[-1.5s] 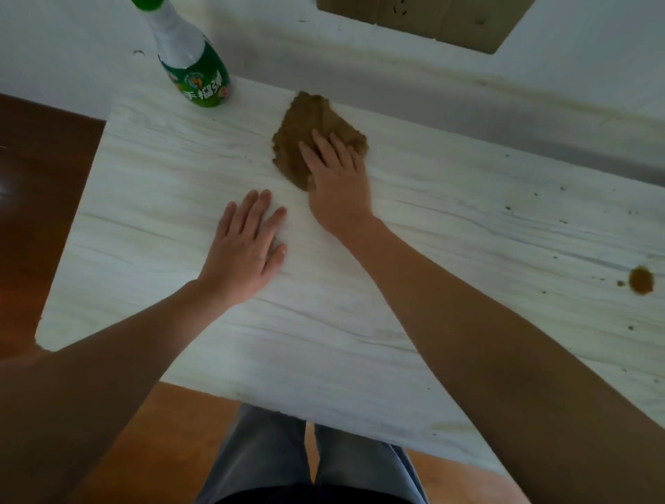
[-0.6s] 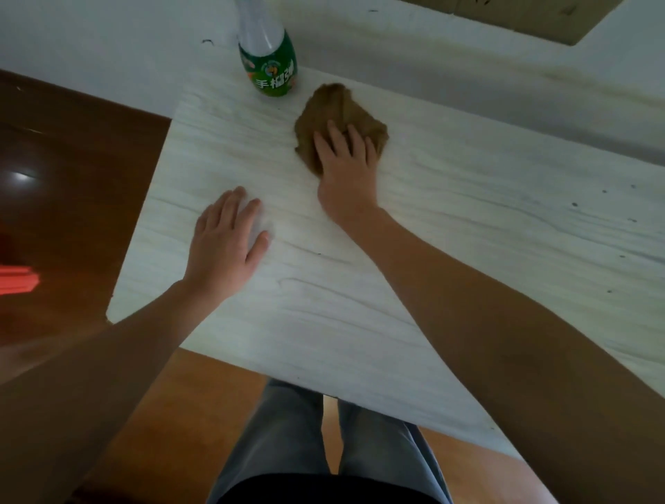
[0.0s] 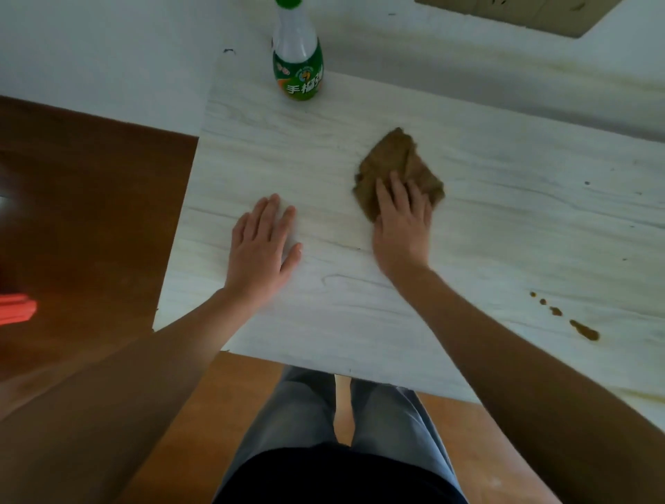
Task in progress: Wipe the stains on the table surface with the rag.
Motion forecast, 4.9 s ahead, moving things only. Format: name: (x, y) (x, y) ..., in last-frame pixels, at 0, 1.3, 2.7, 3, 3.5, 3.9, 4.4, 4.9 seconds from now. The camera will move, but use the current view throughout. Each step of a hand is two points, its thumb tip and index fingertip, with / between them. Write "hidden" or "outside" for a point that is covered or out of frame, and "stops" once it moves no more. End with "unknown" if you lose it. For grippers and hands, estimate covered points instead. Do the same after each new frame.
brown cleaning rag: (397, 176) (348, 277) (495, 266) (441, 310) (595, 261) (523, 283) (529, 226) (615, 158)
left hand: (297, 243)/(287, 207) (290, 245)/(286, 210) (375, 277)/(367, 242) (417, 270)/(408, 237) (433, 282)/(418, 248) (471, 259)/(459, 225) (466, 260)/(457, 226) (465, 260)/(457, 226)
right hand: (383, 220)/(382, 186) (344, 320)/(337, 285) (471, 295)/(485, 264) (440, 347)/(435, 312) (573, 296)/(582, 262) (532, 314)/(520, 282) (522, 266)/(516, 234) (594, 181)/(602, 153)

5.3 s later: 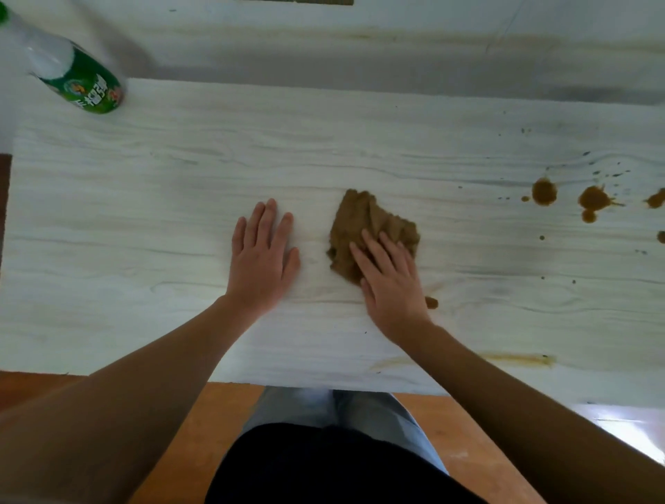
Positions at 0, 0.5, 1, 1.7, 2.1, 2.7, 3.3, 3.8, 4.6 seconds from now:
brown cleaning rag: (370, 235) (418, 138) (325, 170) (570, 132) (435, 195) (458, 115) (463, 139) (366, 237) (373, 260)
left hand: (292, 248)/(282, 215) (290, 249)/(283, 216) (292, 249)/(282, 214) (379, 241)/(362, 214) (381, 239)/(362, 212) (379, 241)/(362, 213) (329, 249)/(312, 220) (296, 259)/(278, 227) (311, 312)/(303, 276)
right hand: (365, 279)/(358, 245) (407, 168)/(413, 135) (333, 206)/(325, 176) (546, 157)/(560, 128) (445, 234)/(431, 204) (441, 152)/(436, 122) (458, 172)/(455, 141) (358, 282)/(352, 245) (363, 303)/(360, 267)

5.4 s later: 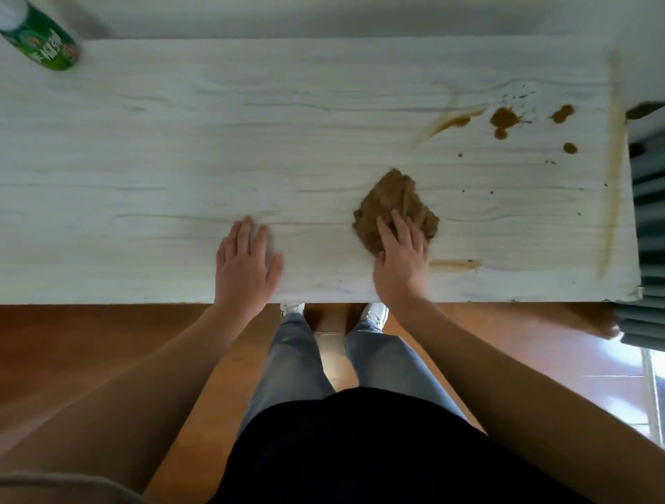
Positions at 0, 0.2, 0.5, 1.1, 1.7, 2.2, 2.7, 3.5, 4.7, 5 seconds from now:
brown cleaning rag: (394, 213) (344, 262) (354, 236) (324, 260) (305, 258) (472, 254) (433, 264) (426, 259) (495, 240) (415, 242)
left hand: (277, 254)/(262, 229) (266, 258)/(258, 232) (238, 252)/(234, 227) (235, 258)/(233, 225) (241, 259)/(235, 227) (308, 261)/(304, 233) (370, 269)/(360, 239) (371, 268)/(359, 236) (365, 267)/(359, 236) (352, 245)/(348, 213)
right hand: (386, 252)/(385, 217) (345, 304)/(336, 272) (351, 270)/(355, 238) (326, 294)/(330, 263) (293, 300)/(295, 264) (461, 286)/(478, 257) (429, 304)/(429, 269) (435, 297)/(428, 265) (482, 272)/(494, 240) (401, 283)/(404, 247)

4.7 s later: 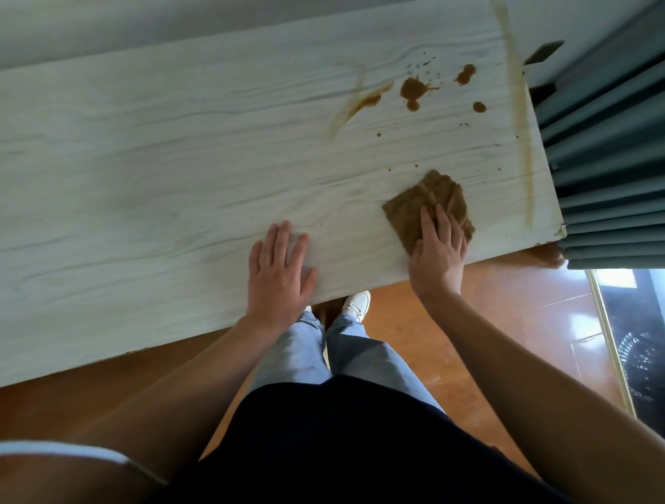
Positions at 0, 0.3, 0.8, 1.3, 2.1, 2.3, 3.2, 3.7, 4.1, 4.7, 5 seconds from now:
brown cleaning rag: (429, 212) (354, 232) (369, 190) (406, 75) (371, 46) (359, 24) (323, 33) (347, 155) (329, 34) (383, 149) (399, 33)
left hand: (311, 268)/(299, 237) (292, 249)/(281, 217) (286, 232)/(270, 207) (317, 185)/(289, 163) (316, 183)/(285, 162) (315, 184)/(286, 161) (263, 193)/(236, 170) (263, 193)/(236, 168) (264, 194)/(237, 170) (269, 190)/(239, 170) (312, 169)/(285, 149)
right hand: (424, 245)/(429, 212) (350, 275)/(345, 239) (368, 221)/(370, 187) (404, 98)/(405, 71) (379, 71)/(369, 46) (359, 48)/(353, 17) (321, 60)/(318, 29) (365, 184)/(349, 158) (323, 61)/(321, 30) (401, 179)/(382, 154) (400, 63)/(397, 34)

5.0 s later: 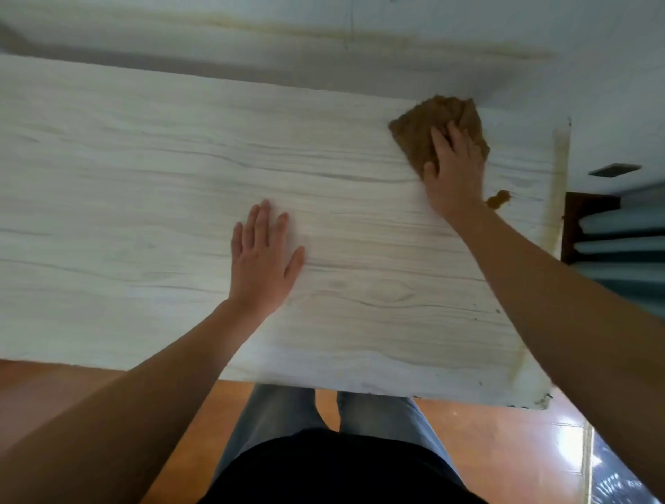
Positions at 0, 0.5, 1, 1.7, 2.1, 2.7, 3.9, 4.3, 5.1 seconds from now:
brown cleaning rag: (439, 135) (455, 248) (466, 124) (535, 125) (439, 198) (492, 124) (441, 186) (450, 115) (370, 122)
left hand: (298, 247)/(280, 216) (366, 232)/(351, 197) (366, 231)/(351, 195) (366, 230)/(350, 196) (368, 230)/(351, 195) (368, 230)/(351, 196) (347, 223)/(334, 190) (291, 204)/(278, 173) (267, 214)/(254, 176)
right hand: (431, 165)/(438, 133) (451, 286)/(456, 251) (448, 155)/(457, 120) (523, 150)/(532, 119) (427, 242)/(432, 204) (474, 148)/(485, 115) (435, 225)/(440, 191) (428, 140)/(446, 109) (351, 152)/(364, 118)

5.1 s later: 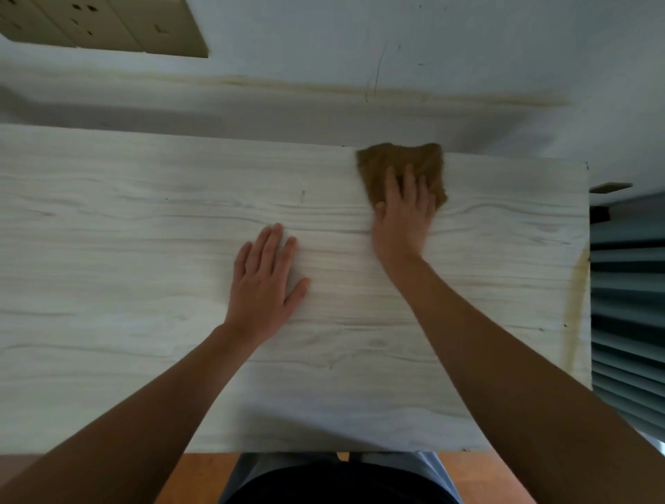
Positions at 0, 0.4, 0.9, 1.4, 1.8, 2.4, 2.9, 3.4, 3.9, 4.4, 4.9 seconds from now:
brown cleaning rag: (401, 177) (381, 201) (285, 203) (384, 171) (281, 186) (365, 209) (389, 185) (527, 288) (555, 204) (561, 289) (563, 174)
left hand: (303, 275)/(286, 236) (247, 275)/(222, 239) (242, 277)/(218, 241) (241, 278)/(218, 242) (242, 277)/(219, 241) (241, 279)/(220, 243) (284, 281)/(267, 246) (451, 304)/(425, 267) (448, 301)/(423, 266) (453, 301)/(425, 264) (447, 300)/(425, 265)
right hand: (383, 207)/(394, 172) (382, 237)/(379, 205) (288, 251)/(282, 214) (371, 200)/(381, 168) (291, 227)/(281, 194) (357, 248)/(363, 210) (378, 216)/(382, 180) (518, 317)/(520, 281) (546, 229)/(545, 198) (551, 319)/(558, 283) (557, 194)/(560, 163)

